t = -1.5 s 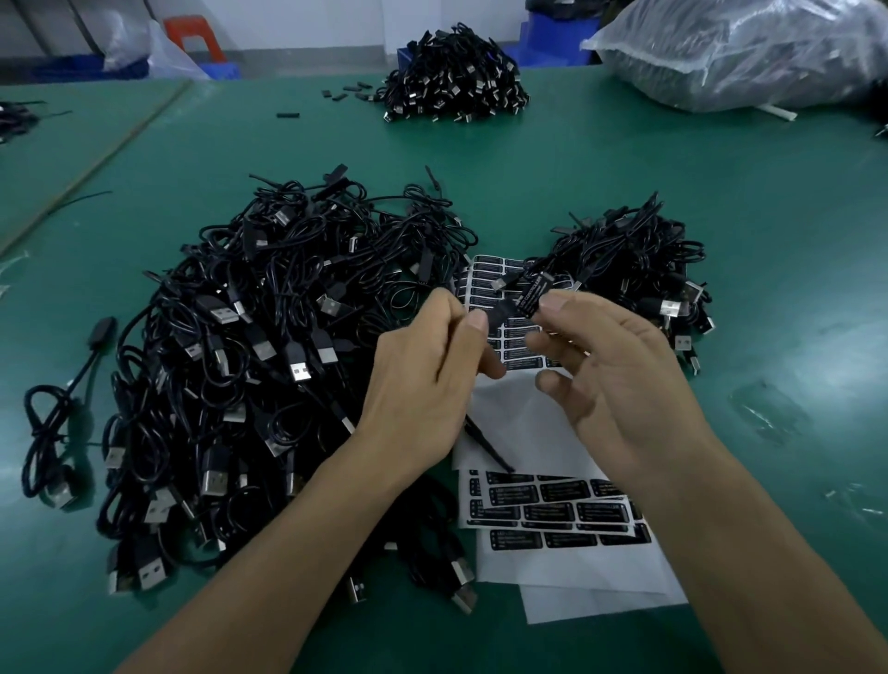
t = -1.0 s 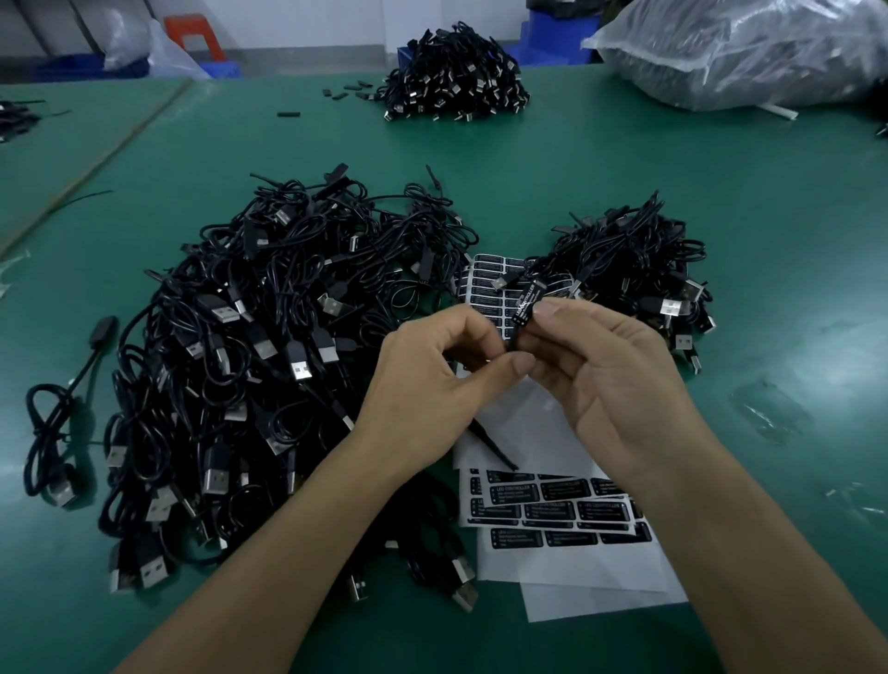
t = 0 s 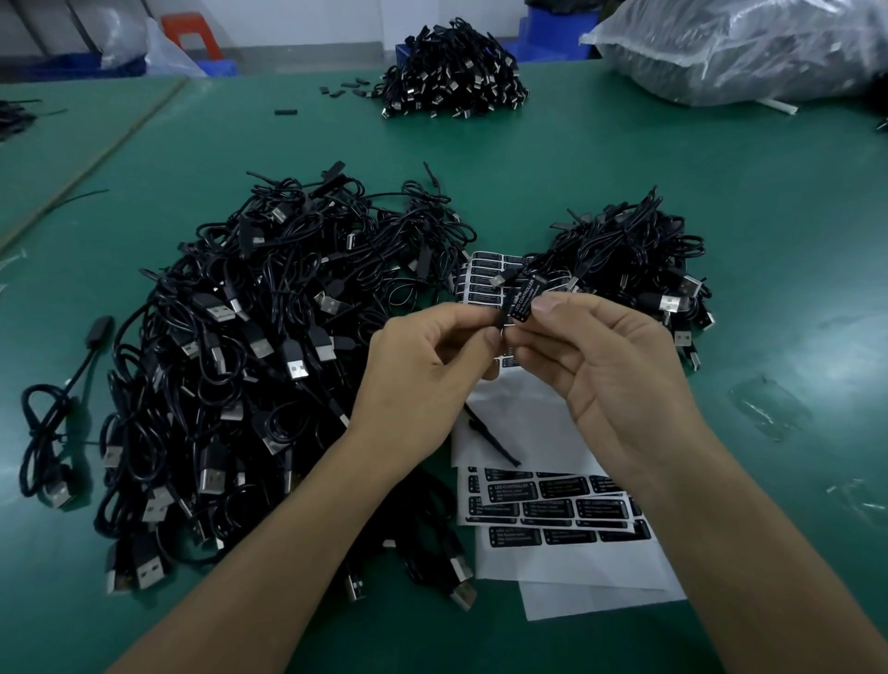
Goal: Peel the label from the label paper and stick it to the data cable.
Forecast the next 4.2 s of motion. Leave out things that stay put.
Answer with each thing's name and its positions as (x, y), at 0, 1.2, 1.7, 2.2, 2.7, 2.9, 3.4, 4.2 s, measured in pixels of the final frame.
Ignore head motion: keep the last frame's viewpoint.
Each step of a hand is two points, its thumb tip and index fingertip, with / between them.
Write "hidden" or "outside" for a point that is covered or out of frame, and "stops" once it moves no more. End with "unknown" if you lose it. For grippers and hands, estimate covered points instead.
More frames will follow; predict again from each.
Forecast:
black USB data cable: (499, 327) (493, 364) (497, 338) (499, 362) (501, 358) (501, 361) (511, 345) (505, 343)
small black label: (526, 299) (510, 310) (506, 313) (505, 307) (505, 302) (507, 304) (511, 310) (511, 324)
left hand: (491, 332)/(509, 313) (508, 339)/(502, 327) (513, 344)/(501, 312) (498, 324)/(511, 335) (491, 320)/(509, 333) (498, 321)/(515, 332) (522, 359)/(516, 333) (508, 352)/(513, 324)
right hand: (529, 307)/(528, 307) (512, 313)/(505, 320) (508, 316)/(502, 319) (510, 318)/(505, 315) (525, 305)/(524, 306) (518, 314)/(510, 319) (520, 312)/(512, 329) (520, 321)/(513, 340)

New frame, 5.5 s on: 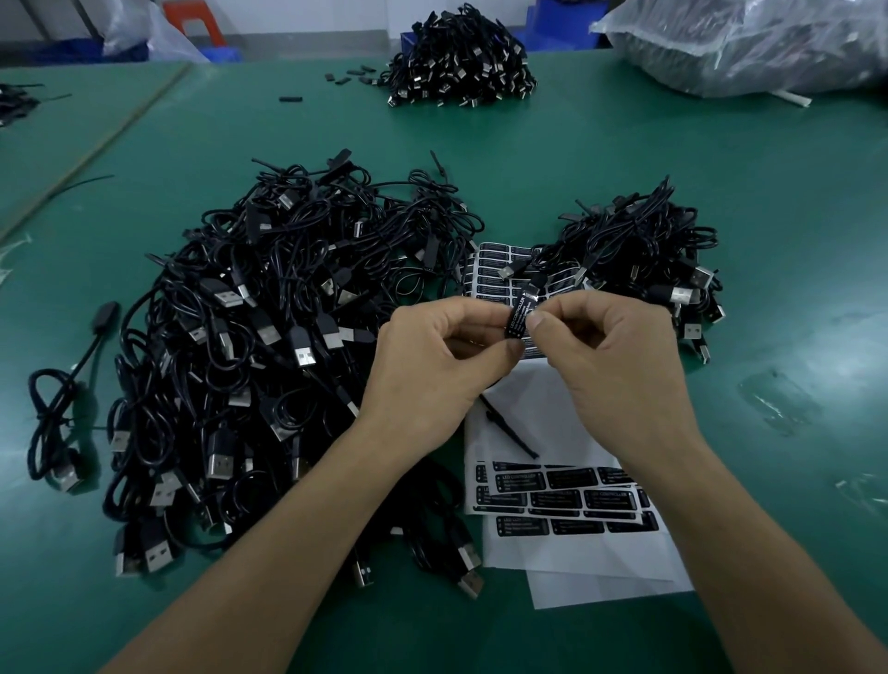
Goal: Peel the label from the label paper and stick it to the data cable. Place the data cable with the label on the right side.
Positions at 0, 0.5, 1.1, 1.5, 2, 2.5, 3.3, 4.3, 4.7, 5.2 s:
black USB data cable: (513, 335) (513, 336) (501, 371) (516, 347) (504, 356) (476, 322) (679, 212) (687, 217) stops
black USB data cable: hidden hidden hidden hidden hidden hidden hidden (438, 247) (442, 262) (475, 286)
small black label: (520, 315) (519, 317) (516, 317) (527, 304) (507, 289) (392, 180) hidden hidden hidden hidden
left hand: (520, 346)/(519, 316) (523, 347)/(521, 320) (510, 336)/(517, 327) (521, 336)/(523, 332) (523, 311)/(509, 344) (437, 186)/(425, 221) (428, 293)/(448, 282) (435, 255)/(428, 218) (414, 272)/(420, 241) (552, 307)/(532, 358)
right hand: (528, 312)/(522, 328) (525, 314)/(523, 333) (520, 317)/(528, 333) (509, 307)/(519, 311) (532, 279)/(508, 314) (447, 362)/(463, 362) (687, 165)/(689, 164) (535, 308)/(524, 304) (553, 284)/(575, 277) (538, 354)/(543, 332)

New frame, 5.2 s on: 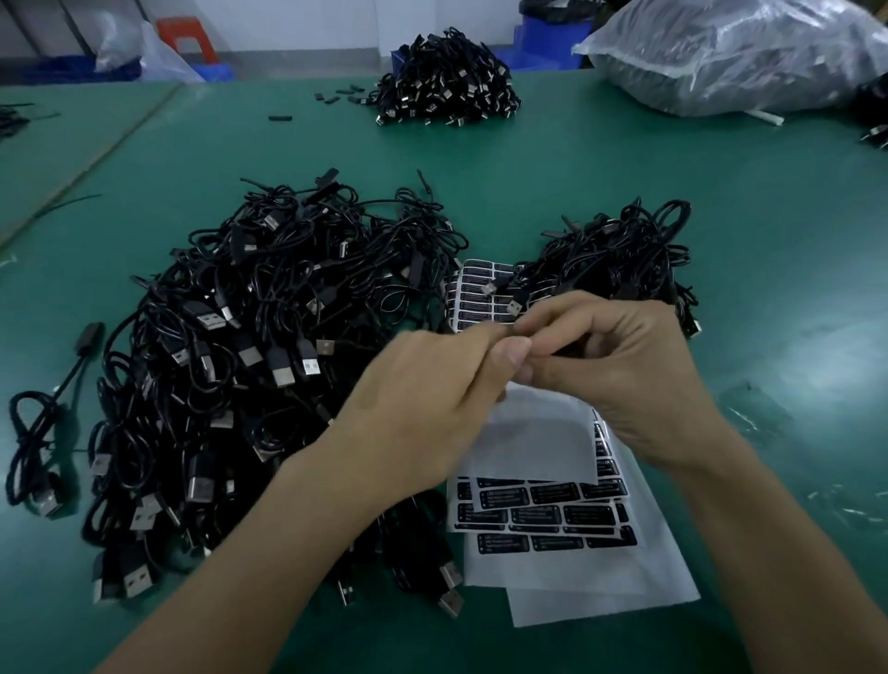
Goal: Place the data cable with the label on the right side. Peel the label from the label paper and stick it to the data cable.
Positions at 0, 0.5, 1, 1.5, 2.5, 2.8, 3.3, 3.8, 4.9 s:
black USB data cable: (456, 306) (487, 327) (482, 332) (478, 329) (489, 322) (439, 297) (431, 305) (451, 301) (503, 327)
small black label: (548, 360) (548, 360) (548, 360) (548, 360) (539, 350) (511, 342) (510, 355) (520, 336) (522, 311)
white sheet of black labels: (522, 389) (522, 389) (520, 368) (532, 362) (525, 383) (518, 385) (503, 389) stops
left hand: (528, 328)/(512, 376) (472, 329)/(492, 360) (461, 334)/(492, 335) (523, 369)/(495, 356) (533, 364)/(481, 357) (497, 337)/(446, 342) (511, 333)/(444, 345) (492, 292)/(498, 335) (497, 335)/(494, 310)
right hand: (516, 373)/(521, 351) (588, 317)/(622, 378) (549, 350)/(545, 363) (552, 359)/(550, 372) (538, 365)/(541, 387) (560, 393)/(588, 419) (488, 363)/(508, 369) (525, 344)/(528, 376) (523, 321)/(514, 322)

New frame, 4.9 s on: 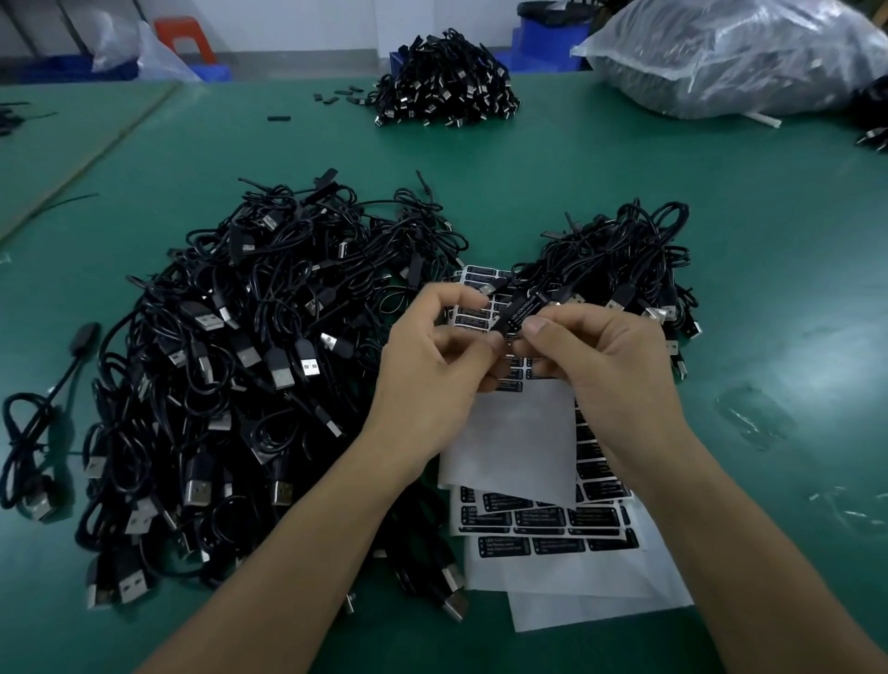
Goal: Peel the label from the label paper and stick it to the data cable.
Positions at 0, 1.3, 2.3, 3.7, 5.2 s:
left hand: (498, 336)/(495, 311) (499, 315)/(513, 325) (511, 339)/(488, 303) (512, 346)/(504, 314) (514, 347)/(508, 316)
right hand: (524, 322)/(515, 323) (528, 313)/(530, 304) (538, 312)/(528, 329) (523, 321)/(512, 332) (522, 323)/(511, 336)

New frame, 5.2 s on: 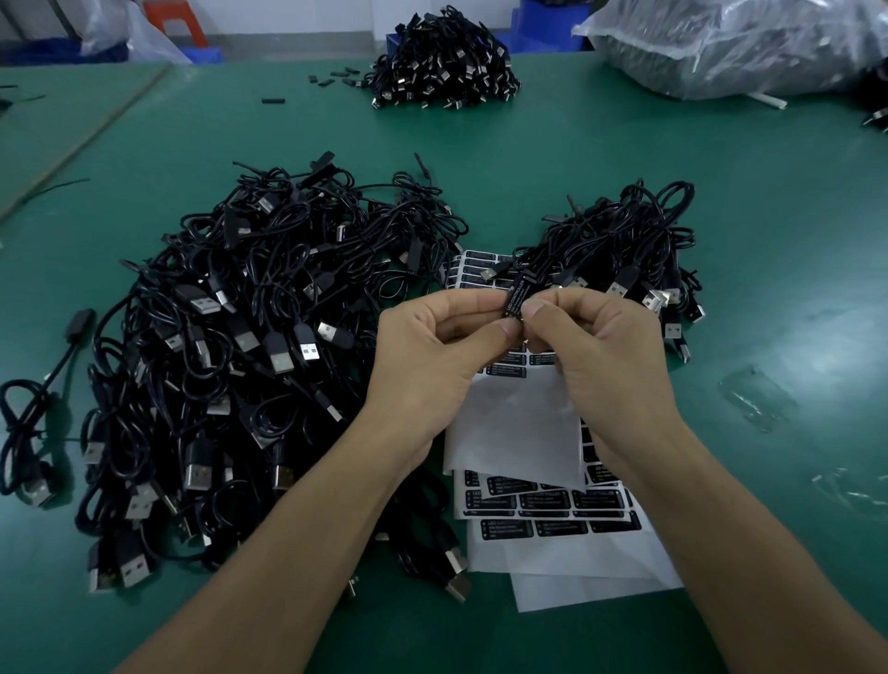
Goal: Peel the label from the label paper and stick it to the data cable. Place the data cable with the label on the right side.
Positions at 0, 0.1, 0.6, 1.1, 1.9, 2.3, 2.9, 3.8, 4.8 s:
black USB data cable: (511, 314) (511, 314) (511, 313) (511, 313) (507, 313) (513, 315) (490, 285) (473, 382) (625, 228)
small black label: (518, 299) (518, 299) (518, 298) (518, 298) (516, 300) (530, 294) (495, 250) (469, 187) hidden
left hand: (517, 330)/(511, 298) (517, 331)/(510, 299) (518, 330)/(512, 299) (516, 332)/(510, 303) (505, 332)/(513, 308) (512, 326)/(521, 311) (497, 269)/(515, 261) (423, 259)/(453, 271) (503, 416)/(490, 330)
right hand: (524, 305)/(513, 318) (525, 303)/(514, 316) (524, 304)/(515, 317) (524, 307)/(514, 319) (517, 307)/(522, 316) (513, 298)/(520, 303) (486, 323)/(479, 285) (467, 401)/(450, 396) (610, 195)/(630, 173)

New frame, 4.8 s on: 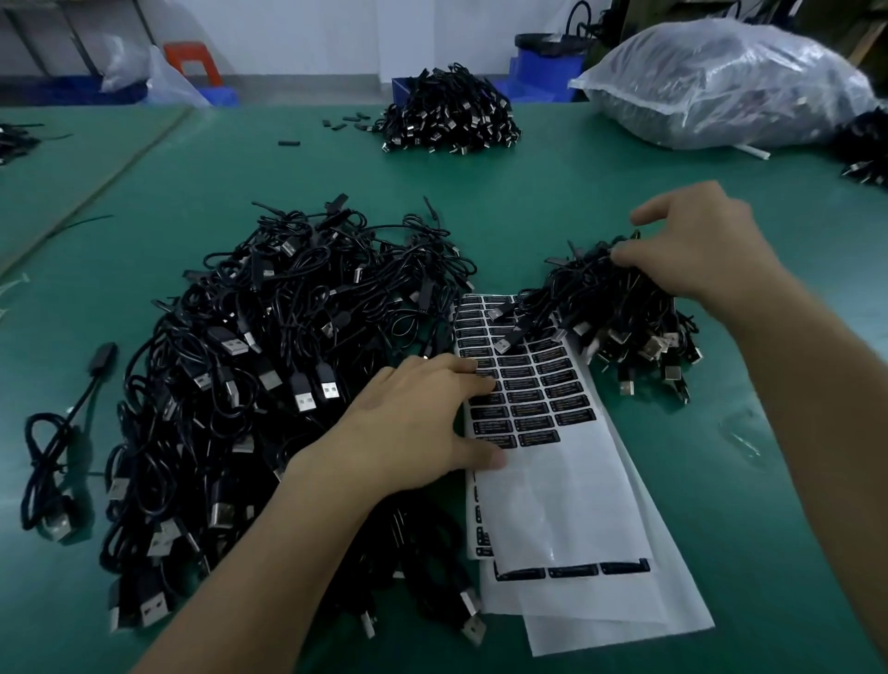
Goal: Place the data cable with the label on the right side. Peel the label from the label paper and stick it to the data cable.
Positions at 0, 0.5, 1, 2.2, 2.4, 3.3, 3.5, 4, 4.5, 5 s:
black USB data cable: (624, 275) (619, 281) (631, 297) stops
black USB data cable: hidden hidden (427, 320) (434, 286) (486, 334) (550, 374) (526, 346) (526, 393) (503, 373) (495, 371)
white sheet of black labels: (538, 421) (530, 433) (530, 433) (530, 433) (530, 433) (530, 433) (530, 433) (551, 439) (559, 436) (559, 438)
left hand: (512, 455)/(498, 369) (429, 347)/(436, 339) (454, 377)/(440, 326) (387, 302)/(425, 306) (441, 317)/(476, 341) (554, 384)/(558, 368) (533, 345)/(508, 340) (512, 381)/(500, 398) (499, 392)/(502, 418) (561, 438)/(511, 405)
right hand: (610, 246)/(628, 225) (592, 259)/(586, 258) (511, 376)/(503, 391) (502, 373)/(539, 287) (482, 387)/(501, 302) (523, 374)/(503, 321) (591, 358)/(562, 361) (532, 426)/(560, 378) (545, 425)/(558, 445) (541, 423)/(554, 442)

